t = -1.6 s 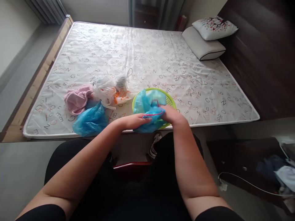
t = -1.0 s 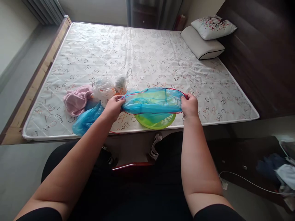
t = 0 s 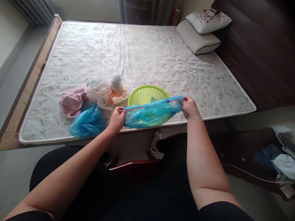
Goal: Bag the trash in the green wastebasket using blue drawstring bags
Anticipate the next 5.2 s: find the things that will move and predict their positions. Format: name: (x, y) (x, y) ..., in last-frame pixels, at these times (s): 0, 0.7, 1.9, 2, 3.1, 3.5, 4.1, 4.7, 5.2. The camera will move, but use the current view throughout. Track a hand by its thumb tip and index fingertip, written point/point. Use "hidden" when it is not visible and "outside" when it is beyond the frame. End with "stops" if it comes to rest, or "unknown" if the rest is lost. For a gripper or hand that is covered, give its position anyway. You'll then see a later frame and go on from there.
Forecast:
blue drawstring bag: (152, 113) (140, 114) (136, 120) (135, 117) (141, 127) (145, 122) stops
green plastic wastebasket: (148, 103) (148, 103) (136, 120) (135, 117) (143, 124) (146, 121) stops
left hand: (126, 111)/(124, 110) (118, 102)/(117, 101) (117, 113)/(115, 106) (114, 107)/(113, 100) (125, 114)/(130, 102) (128, 113)/(132, 102) stops
right hand: (175, 98)/(179, 99) (159, 94)/(158, 94) (144, 94)/(144, 96) (143, 97)/(143, 100) unknown

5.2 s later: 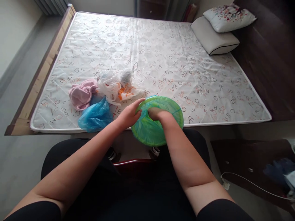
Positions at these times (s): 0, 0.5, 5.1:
blue drawstring bag: (154, 123) (154, 110) (144, 114)
green plastic wastebasket: (157, 121) (154, 112) (145, 112)
white plastic bag with orange and gray print: (127, 87) (127, 87) (135, 99)
left hand: (140, 111)/(145, 99) (135, 108)/(135, 96) (135, 90)/(134, 93)
right hand: (147, 117)/(146, 118) (147, 113)/(142, 113) (127, 92)/(127, 91)

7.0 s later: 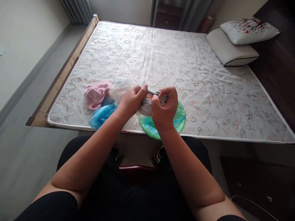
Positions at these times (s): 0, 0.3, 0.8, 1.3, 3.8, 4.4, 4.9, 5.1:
blue drawstring bag: (170, 122) (170, 122) (170, 122) (170, 122) (170, 122) (170, 122) (163, 117) (164, 118)
white plastic bag with orange and gray print: (148, 103) (147, 99) (157, 94) (159, 92) (158, 107) (155, 118) stops
left hand: (147, 86)/(141, 93) (134, 87)/(127, 86) (131, 87)/(126, 86) (145, 88)/(140, 86) (147, 93)/(151, 92) (127, 105)/(124, 103) (144, 118)/(143, 117) (141, 117)/(143, 121)
right hand: (156, 97)/(160, 98) (161, 97)/(164, 99) (181, 91)/(184, 93) (184, 87)/(184, 90) (171, 83)/(160, 103) (172, 87)/(166, 92) (174, 107)/(177, 104) (179, 108)/(178, 106)

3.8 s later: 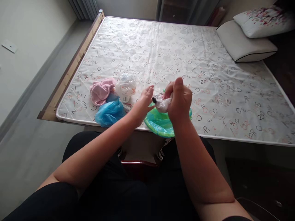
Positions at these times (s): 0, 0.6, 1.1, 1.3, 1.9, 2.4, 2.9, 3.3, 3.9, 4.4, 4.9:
blue drawstring bag: (162, 120) (162, 120) (168, 114) (168, 115) (161, 110) (153, 111) (149, 108) (154, 102) (161, 99) (165, 103) (171, 95)
green plastic wastebasket: (164, 119) (164, 119) (168, 113) (169, 114) (163, 109) (147, 111) (151, 108) (161, 106) stops
white plastic bag with orange and gray print: (163, 104) (159, 115) (159, 115) (159, 115) (159, 115) (159, 115) (159, 115) (159, 115) (159, 115) hidden hidden
left hand: (152, 89)/(156, 88) (131, 102)/(129, 100) (148, 115)/(147, 114) (145, 114)/(147, 118) (138, 102)/(138, 99) (144, 107)/(146, 103) (126, 91)/(130, 90) (117, 84)/(120, 89) (121, 86)/(123, 90) (119, 84)/(120, 85) (112, 73)/(127, 78)
right hand: (178, 78)/(166, 99) (179, 83)/(171, 89) (179, 105)/(182, 102) (184, 105)/(183, 104) (182, 105)/(182, 104) (168, 95)/(165, 102) (169, 100)/(171, 100) (185, 91)/(186, 96) (204, 93)/(194, 89) (244, 81)/(252, 64) (218, 74)/(212, 64)

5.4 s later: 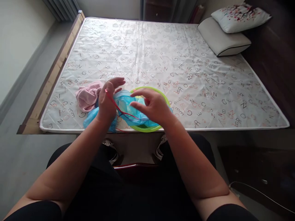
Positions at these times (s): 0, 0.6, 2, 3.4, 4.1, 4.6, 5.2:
blue drawstring bag: (136, 110) (145, 118) (149, 117) (152, 112) (144, 118) (141, 117) (146, 116)
left hand: (110, 80)/(121, 80) (148, 101)/(149, 100) (148, 103)/(150, 90) (146, 101)/(146, 106) (140, 95)/(139, 100) (141, 95)/(138, 99) (144, 102)/(142, 104)
right hand: (129, 104)/(131, 98) (151, 76)/(148, 82) (161, 75)/(152, 77) (158, 86)/(160, 90) (140, 109)/(142, 112) (139, 112)/(140, 116) (143, 101)/(144, 104)

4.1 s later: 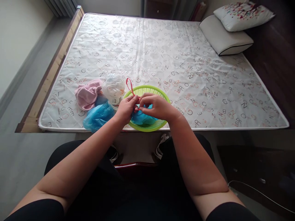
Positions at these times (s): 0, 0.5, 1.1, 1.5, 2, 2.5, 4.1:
blue drawstring bag: (145, 117) (141, 117) (147, 115) (145, 115) (146, 111) (146, 109) (162, 73)
left hand: (141, 94)/(140, 99) (141, 94)/(139, 98) (145, 102)/(142, 103) (143, 100)/(141, 100) (140, 96)/(143, 97) (131, 91)/(130, 98) (124, 104)/(137, 108)
right hand: (141, 109)/(143, 111) (140, 112)/(141, 115) (144, 100)/(144, 103) (142, 96)/(140, 102) (154, 83)/(152, 91) (177, 79)/(173, 88) (177, 67)/(166, 64)

